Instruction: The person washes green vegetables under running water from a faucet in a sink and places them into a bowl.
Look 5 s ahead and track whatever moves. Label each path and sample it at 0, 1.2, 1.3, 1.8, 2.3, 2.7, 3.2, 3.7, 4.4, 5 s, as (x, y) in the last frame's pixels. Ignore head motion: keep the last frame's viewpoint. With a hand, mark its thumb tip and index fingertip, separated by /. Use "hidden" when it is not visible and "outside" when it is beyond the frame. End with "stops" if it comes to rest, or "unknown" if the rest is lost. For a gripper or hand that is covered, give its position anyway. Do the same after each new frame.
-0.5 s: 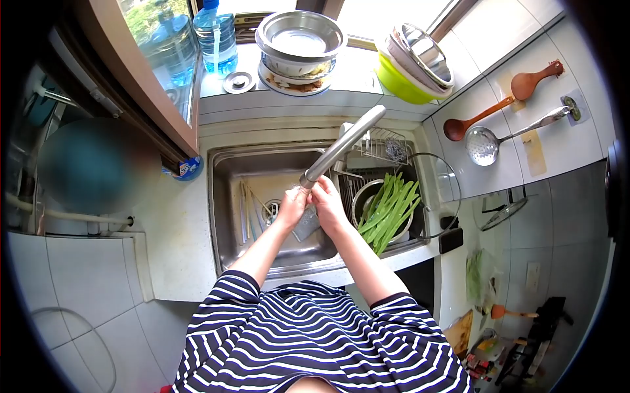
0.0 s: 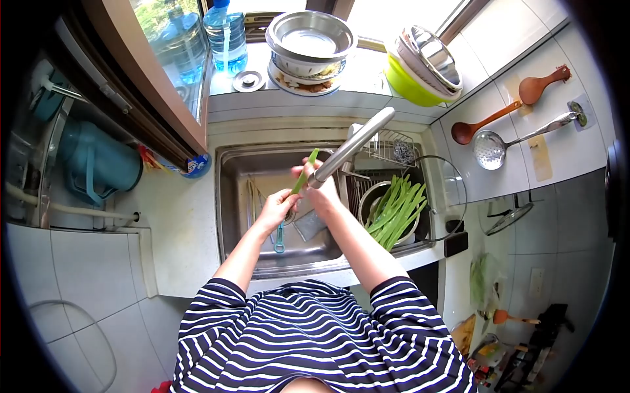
single flat green bean: (305, 172) (317, 184) (312, 191) (303, 200) (303, 207) (322, 224) (360, 213) hidden hidden hidden
bunch of flat green beans: (397, 211) (397, 211) (397, 211) (397, 211) (397, 211) (397, 211) (397, 211) (397, 211) (399, 213) (384, 227)
white patterned bowl with metal rim: (388, 212) (388, 212) (388, 212) (388, 212) (388, 212) (388, 212) (388, 212) (391, 213) (385, 214) (372, 226)
left hand: (298, 196)/(302, 198) (320, 195)/(322, 192) (315, 197)/(319, 194) (306, 206)/(308, 203) (305, 221)/(308, 216) (316, 233)/(318, 225) (349, 229)/(350, 223) (395, 204)/(388, 195) (405, 211)/(390, 197) (390, 221)/(374, 211)
right hand: (308, 164)/(303, 161) (359, 178)/(351, 178) (369, 175)/(359, 175) (377, 175)/(367, 172) (310, 219)/(306, 206) (323, 233)/(322, 218) (370, 239)/(376, 225) (411, 228)/(427, 220) (408, 229)/(408, 219) (400, 242)/(403, 224)

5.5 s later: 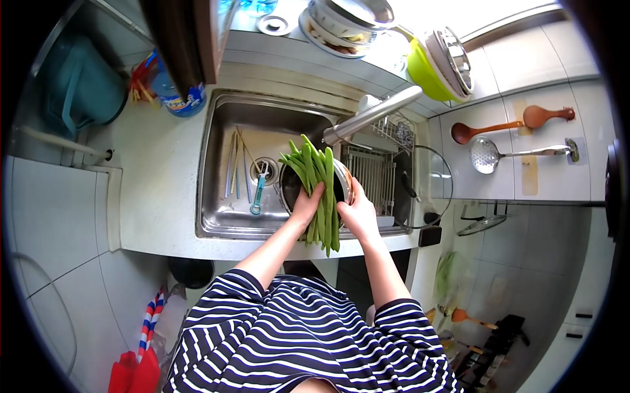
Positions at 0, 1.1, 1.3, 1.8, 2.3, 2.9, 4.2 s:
bunch of flat green beans: (319, 191) (276, 180) (269, 181) (263, 184) (265, 188) (264, 191) (363, 232)
white patterned bowl with metal rim: (316, 189) (287, 171) (282, 170) (275, 181) (281, 181) (286, 183) (344, 219)
left hand: (321, 182)/(315, 177) (271, 173)/(286, 167) (265, 171)/(289, 162) (263, 171)/(282, 172) (266, 177)/(286, 172) (265, 176)/(291, 173) (375, 230)/(366, 212)
right hand: (344, 204)/(357, 179) (296, 199)/(307, 158) (288, 204)/(300, 161) (291, 198)/(303, 169) (288, 212)/(306, 175) (293, 219)/(315, 183) (354, 258)/(356, 247)

